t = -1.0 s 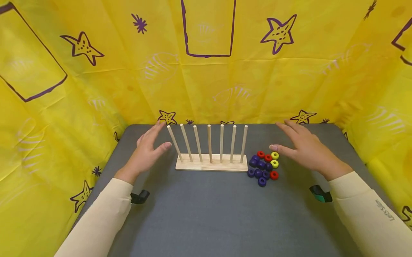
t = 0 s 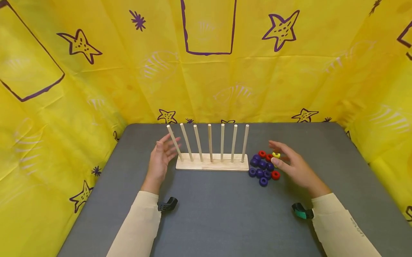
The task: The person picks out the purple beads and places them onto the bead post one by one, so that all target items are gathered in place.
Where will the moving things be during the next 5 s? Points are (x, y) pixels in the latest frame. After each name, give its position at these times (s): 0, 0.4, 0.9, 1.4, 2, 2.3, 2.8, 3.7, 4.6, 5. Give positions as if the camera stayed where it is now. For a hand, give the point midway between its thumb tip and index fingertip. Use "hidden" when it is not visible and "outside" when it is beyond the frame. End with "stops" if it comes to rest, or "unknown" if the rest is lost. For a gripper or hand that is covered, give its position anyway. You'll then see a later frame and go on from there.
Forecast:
purple bead: (270, 166) (270, 166) (270, 166) (270, 165) (275, 160) (278, 157) (276, 156) (269, 150) (251, 131) (239, 122)
left hand: (163, 137) (174, 145) (180, 149) stops
right hand: (270, 151) (269, 156) (267, 164) (266, 166) (270, 160) (274, 158) (273, 157) (265, 151) (248, 132) (235, 123)

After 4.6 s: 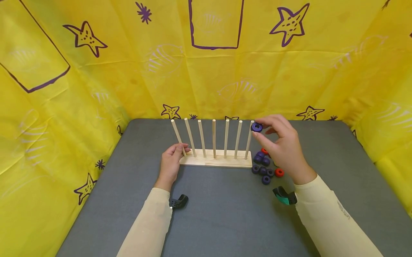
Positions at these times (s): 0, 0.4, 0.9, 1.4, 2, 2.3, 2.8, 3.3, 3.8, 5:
purple bead: (257, 127) (244, 118) (235, 108) (229, 114) (224, 114) (226, 115) (228, 119) (225, 156) stops
right hand: (253, 129) (240, 119) (231, 110) (224, 116) (219, 115) (221, 116) (222, 121) (222, 120) (232, 111) (267, 121)

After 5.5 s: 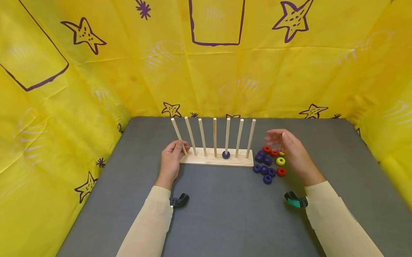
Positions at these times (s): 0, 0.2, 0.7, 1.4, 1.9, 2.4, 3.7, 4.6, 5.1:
purple bead: (268, 161) (268, 161) (268, 161) (268, 161) (265, 159) (265, 159) (273, 154) (274, 151) (272, 150)
right hand: (273, 133) (276, 138) (275, 145) (267, 155) (266, 160) (265, 160) (270, 153) stops

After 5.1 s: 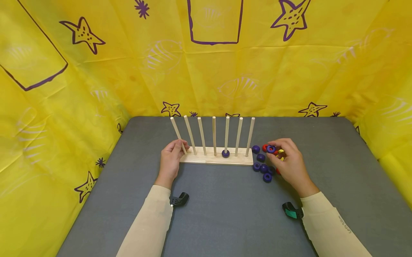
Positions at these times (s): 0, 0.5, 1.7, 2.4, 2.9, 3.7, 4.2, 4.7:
purple bead: (271, 148) (269, 145) (254, 128) (239, 119) (233, 114) (230, 116) stops
right hand: (268, 150) (266, 146) (250, 129) (235, 119) (229, 114) (224, 117) stops

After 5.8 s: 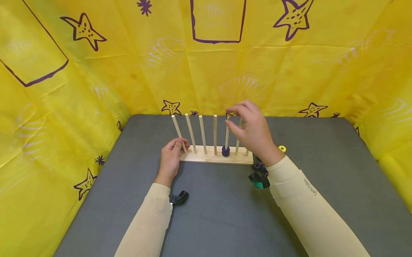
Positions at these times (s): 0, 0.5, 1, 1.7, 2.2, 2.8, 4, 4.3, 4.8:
right hand: (224, 116) (233, 110) (248, 106) (257, 120) (261, 128) (264, 134) (252, 151) (252, 150) (253, 146)

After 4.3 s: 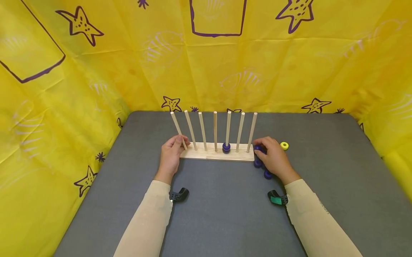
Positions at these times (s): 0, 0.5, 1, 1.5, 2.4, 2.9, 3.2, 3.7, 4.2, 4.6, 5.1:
purple bead: (258, 148) (258, 144) (259, 144) (260, 142) (261, 139) (259, 138) (257, 137) (258, 132) (260, 124) (260, 119) (256, 116)
right hand: (253, 148) (254, 143) (256, 144) (257, 142) (257, 140) (255, 138) (254, 137) (254, 133) (256, 124) (255, 120) (251, 115)

